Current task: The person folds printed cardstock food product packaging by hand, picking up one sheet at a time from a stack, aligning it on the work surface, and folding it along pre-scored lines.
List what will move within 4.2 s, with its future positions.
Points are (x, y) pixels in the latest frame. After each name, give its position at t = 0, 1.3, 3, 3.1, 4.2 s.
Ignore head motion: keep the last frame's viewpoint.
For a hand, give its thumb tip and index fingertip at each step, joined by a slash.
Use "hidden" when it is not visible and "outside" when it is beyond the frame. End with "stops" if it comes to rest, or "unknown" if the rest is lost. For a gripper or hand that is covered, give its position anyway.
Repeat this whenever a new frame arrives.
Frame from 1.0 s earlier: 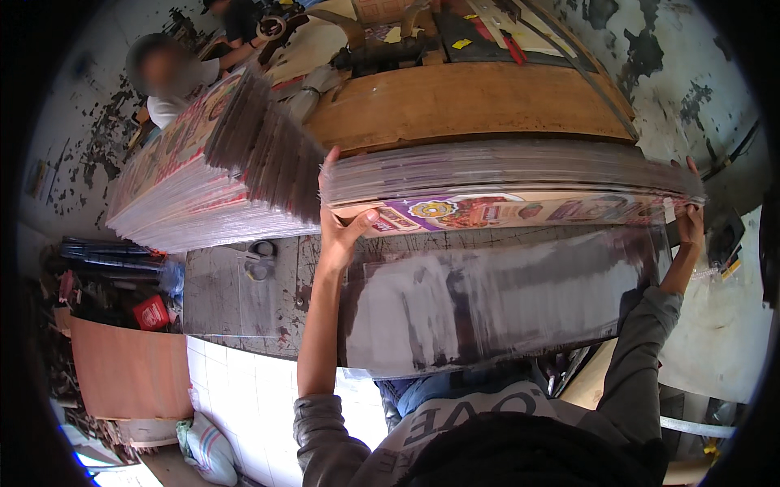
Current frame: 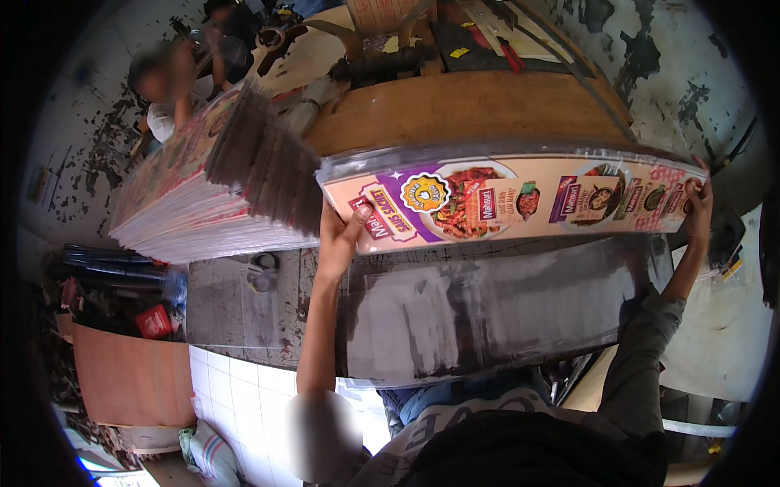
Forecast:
stack of purple and orange printed packaging sheets: (518, 195) (453, 182) (462, 197) stops
left hand: (368, 205)/(350, 181) (368, 261)/(327, 224) (378, 269)/(322, 219) (380, 270)/(321, 219) (369, 262)/(324, 218)
right hand: (684, 181)/(690, 159) (503, 233)/(504, 138) (527, 278)/(508, 139) (528, 278)/(509, 139) (519, 274)/(505, 138)

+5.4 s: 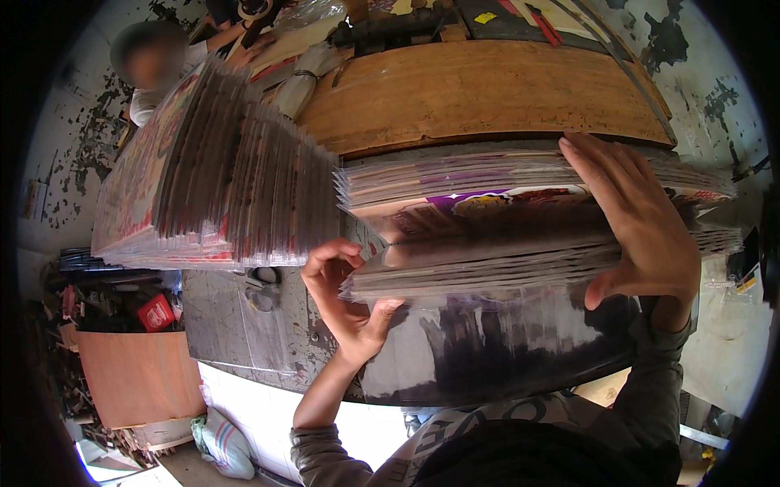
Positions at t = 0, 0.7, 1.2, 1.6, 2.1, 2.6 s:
left hand: (408, 304)/(335, 245) (411, 303)/(349, 255) (418, 313)/(330, 231) (417, 311)/(349, 248) (419, 311)/(346, 253) (425, 327)/(340, 213)

